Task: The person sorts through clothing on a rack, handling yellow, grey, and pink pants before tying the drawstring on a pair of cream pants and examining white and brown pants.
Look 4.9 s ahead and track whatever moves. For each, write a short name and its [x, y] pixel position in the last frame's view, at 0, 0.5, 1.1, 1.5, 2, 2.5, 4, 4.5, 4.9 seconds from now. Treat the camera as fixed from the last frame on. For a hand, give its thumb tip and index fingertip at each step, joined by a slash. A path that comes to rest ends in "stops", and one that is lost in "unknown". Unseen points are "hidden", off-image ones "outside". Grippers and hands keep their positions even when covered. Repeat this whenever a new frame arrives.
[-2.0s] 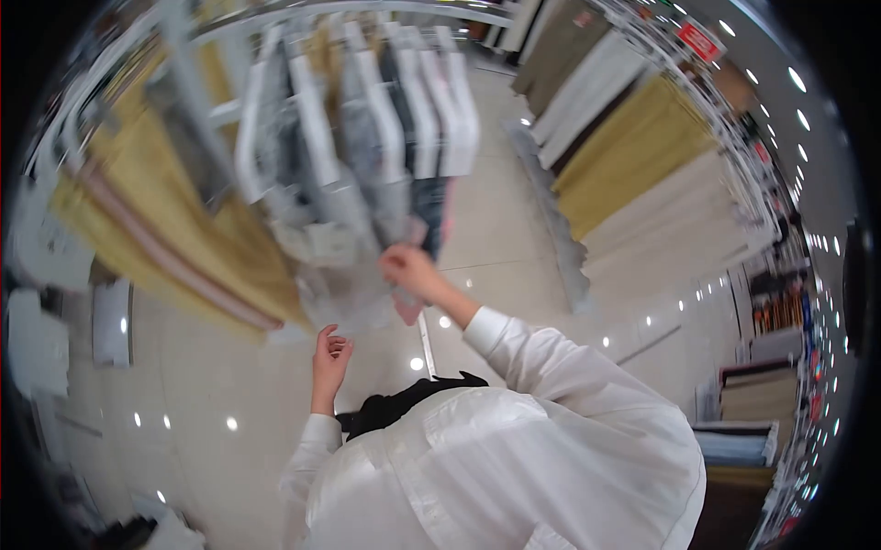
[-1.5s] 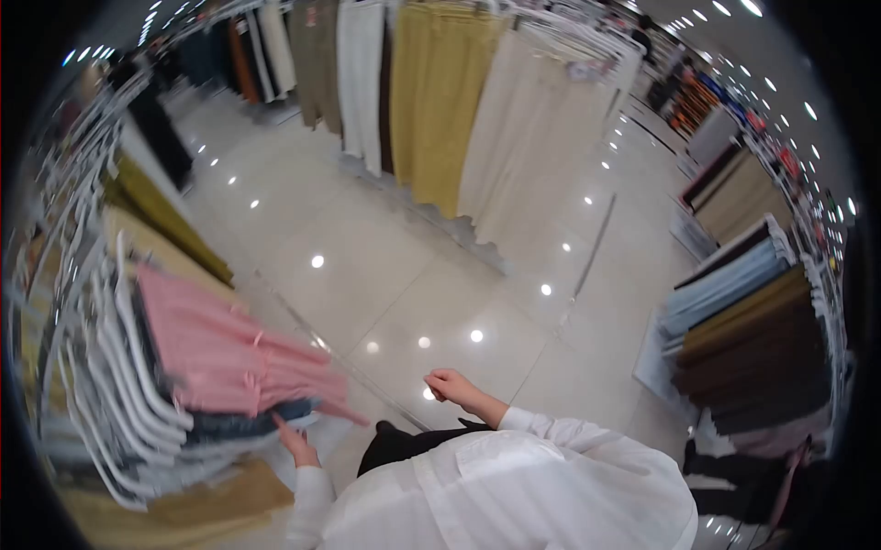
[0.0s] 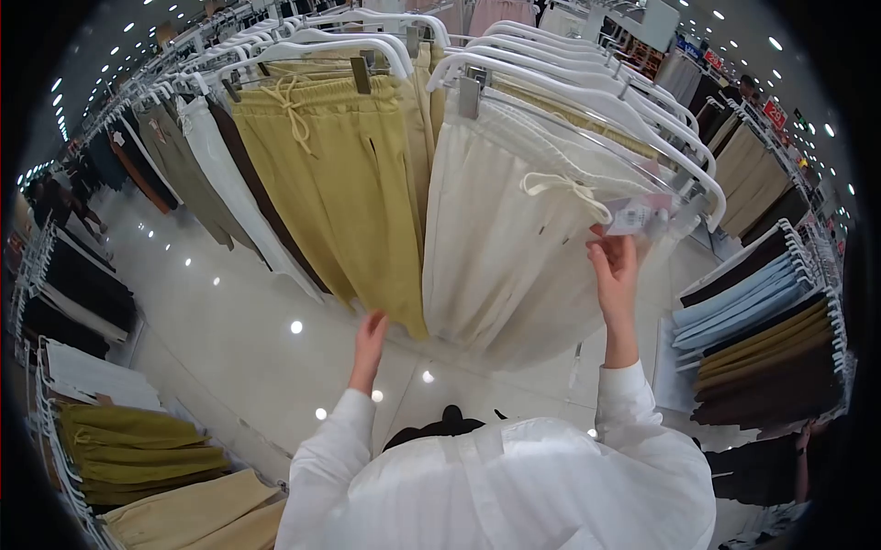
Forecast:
cream drawstring pants: [520, 241] [540, 254] [484, 238] [453, 206] stops
mustard yellow drawstring pants: [344, 192] [344, 192] [344, 192] [374, 187] [386, 193] [376, 191] [337, 176] [268, 149] [268, 149]
white drawstring pants: [234, 186] [234, 186] [234, 186] [234, 186] [234, 186] [234, 186] [234, 186] [261, 157] [273, 160]
left hand: [385, 318]/[382, 311] [456, 210]/[456, 200] [367, 175]/[379, 177] [293, 146]/[264, 142] [300, 153]/[266, 151] [260, 142]/[268, 139] [248, 169]/[253, 166] [230, 168]/[227, 163] [236, 189]/[238, 187]
right hand: [594, 249]/[602, 228] [672, 256]/[695, 247] [658, 254]/[657, 245] [656, 287]/[668, 289] [414, 237]/[419, 195] [385, 152]/[392, 150] [416, 163]/[437, 154] [301, 167]/[314, 147] [246, 190]/[258, 168]

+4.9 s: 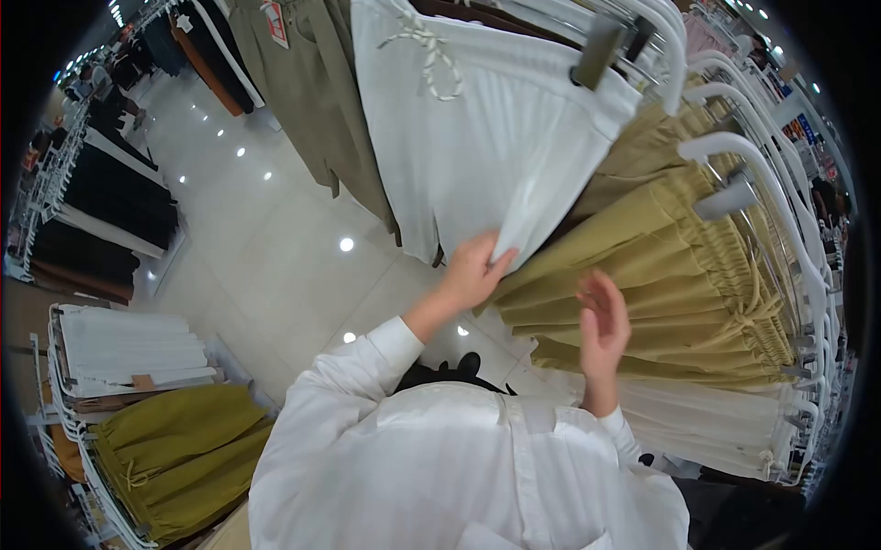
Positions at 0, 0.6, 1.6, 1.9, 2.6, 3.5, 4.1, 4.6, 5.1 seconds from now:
white drawstring pants: [482, 137] [484, 150] [466, 125] [447, 115] [343, 73] [308, 66] [275, 259] [323, 268] [354, 205]
dark brown pants: [475, 16] [475, 16] [475, 16] [475, 16] [409, 88] [374, 152] [314, 272] [305, 285] [307, 273]
white clip hanger: hidden outside outside outside outside outside [236, 285] [261, 337] [256, 330]
left hand: [513, 252]/[509, 239] [340, 152]/[342, 127] [335, 96]/[332, 73] [337, 126]/[363, 121] [315, 134]/[331, 117] [291, 218]/[306, 205] [340, 171]/[357, 143] [285, 225]/[328, 220] [325, 218]/[353, 201]
right hand: [580, 311]/[599, 272] [531, 248]/[546, 237] [599, 229]/[583, 243] [559, 216]/[576, 210] outside outside [226, 288]/[245, 304] [250, 337]/[254, 346] [226, 325]/[242, 318]

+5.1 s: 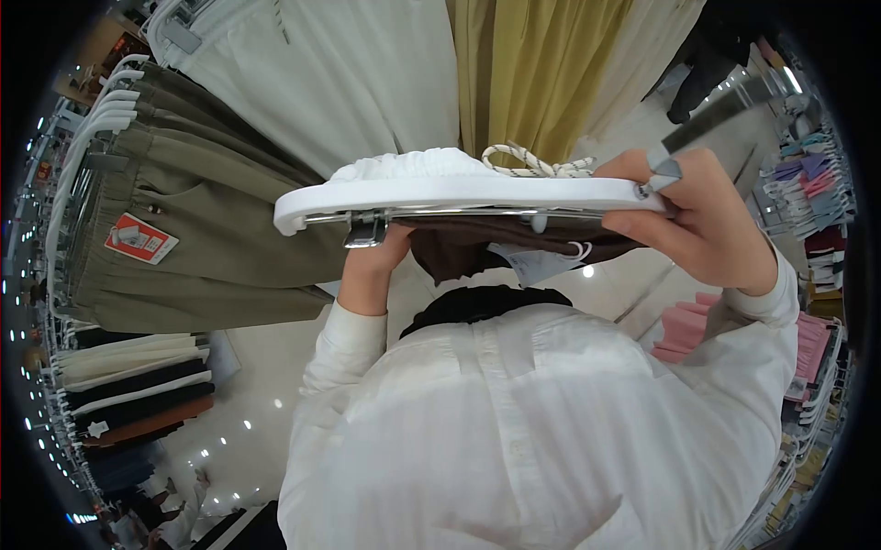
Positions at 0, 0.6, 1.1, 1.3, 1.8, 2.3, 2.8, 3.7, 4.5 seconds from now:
white drawstring pants: [427, 165] [405, 164] [491, 184] [488, 187] [503, 120] [401, 102] [581, 100] [653, 158] [555, 166]
dark brown pants: [482, 247] [463, 244] [457, 236] [445, 232] [448, 184] [519, 137] [575, 168] [558, 288] [465, 300]
white clip hanger: [619, 195] [605, 191] [609, 169] [606, 157] [599, 60] [709, 0] hidden hidden outside
left hand: [426, 209]/[417, 172] [408, 188]/[401, 166] [393, 211]/[376, 182] [396, 229]/[384, 187] [382, 223]/[385, 183] [413, 261]/[420, 241] [446, 252]/[445, 245] [490, 281]/[502, 266] [411, 229]/[406, 185]
right hand: [622, 222]/[612, 200] [602, 215]/[586, 190] [597, 189]/[583, 163] [592, 186]/[578, 158] [593, 93]/[576, 75] [717, 44]/[701, 25] unknown

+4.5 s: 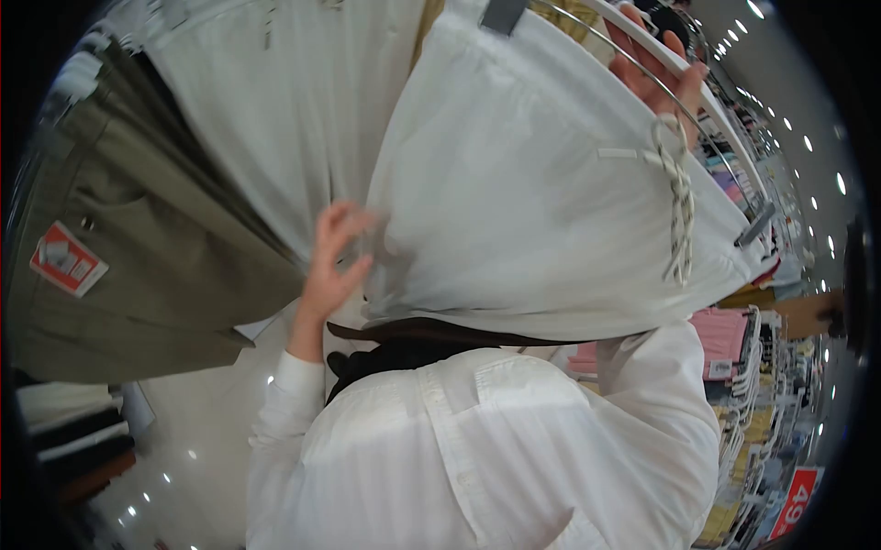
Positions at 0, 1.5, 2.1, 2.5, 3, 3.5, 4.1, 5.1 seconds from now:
white drawstring pants: [537, 206] [427, 269] [423, 295] [425, 245] [467, 184] [404, 93] [312, 42] [306, 37]
dark brown pants: [440, 331] [577, 248] [454, 217] [464, 188] [456, 131] [425, 60] outside [274, 133]
white clip hanger: [681, 69] [552, 97] [477, 121] [494, 117] [494, 72] outside outside outside
left hand: [373, 263]/[371, 217] [333, 278]/[330, 244] [272, 255]/[273, 210] [359, 187]/[337, 141] [322, 156]/[292, 127] [312, 152]/[283, 85] [241, 82]/[262, 57] [264, 155]/[258, 142]
right hand: [756, 130]/[717, 79] [636, 110]/[562, 40] [522, 97]/[474, 101] [528, 120]/[504, 87] [526, 86]/[534, 59] outside outside [259, 129]/[261, 102]

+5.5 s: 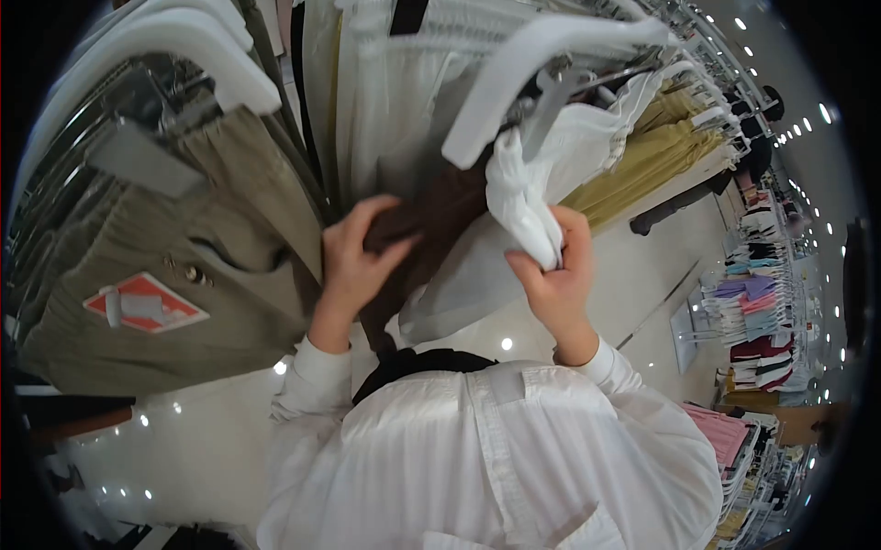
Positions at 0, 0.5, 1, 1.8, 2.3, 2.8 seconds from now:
white drawstring pants: [530, 206] [515, 227] [624, 308] [520, 286] [470, 205] [437, 231]
dark brown pants: [427, 227] [401, 239] [437, 248] [375, 292] [335, 276] [455, 339]
left hand: [408, 230]/[392, 202] [345, 275]/[339, 257] [349, 269]/[349, 252] [365, 321]/[366, 310] [325, 336]/[317, 329] [398, 362]/[407, 350]
right hand: [520, 243]/[536, 210] [543, 277]/[545, 260] [710, 342]/[720, 333] [465, 409]/[478, 399] [461, 400]/[466, 385] [406, 438]/[404, 409]

